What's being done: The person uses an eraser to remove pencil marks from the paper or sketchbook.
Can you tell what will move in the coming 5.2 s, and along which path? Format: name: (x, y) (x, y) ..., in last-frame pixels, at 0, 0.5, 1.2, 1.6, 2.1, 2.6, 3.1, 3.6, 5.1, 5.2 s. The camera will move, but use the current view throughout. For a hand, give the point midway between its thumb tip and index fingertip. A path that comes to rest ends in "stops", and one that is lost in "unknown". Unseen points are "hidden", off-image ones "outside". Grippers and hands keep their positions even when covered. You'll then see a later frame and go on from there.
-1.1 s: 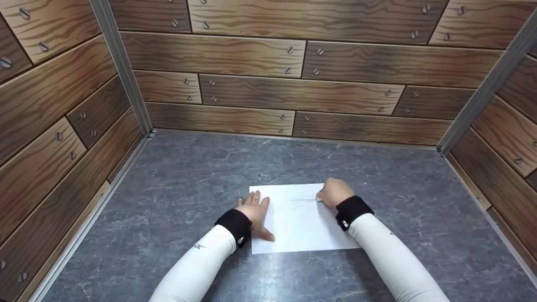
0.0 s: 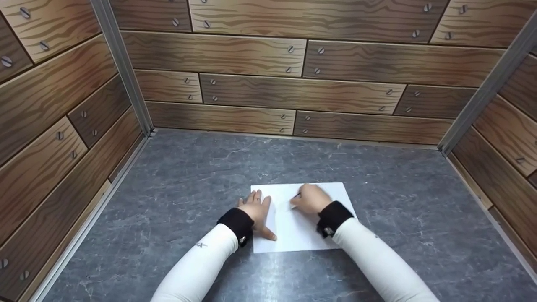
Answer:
small eraser with dark sleeve: (294, 200) (288, 202) (279, 204) (278, 205) (275, 207) (273, 204) (273, 205) (271, 203) (274, 208) (280, 201)

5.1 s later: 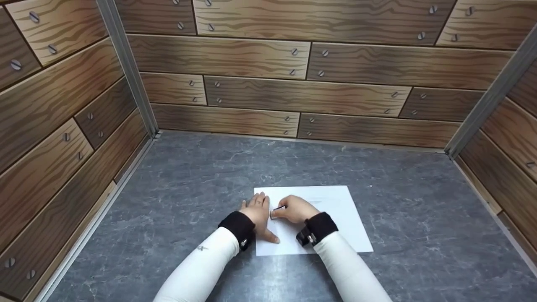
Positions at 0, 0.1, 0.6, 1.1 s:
small eraser with dark sleeve: (277, 211) (283, 204) (285, 198) (280, 205)

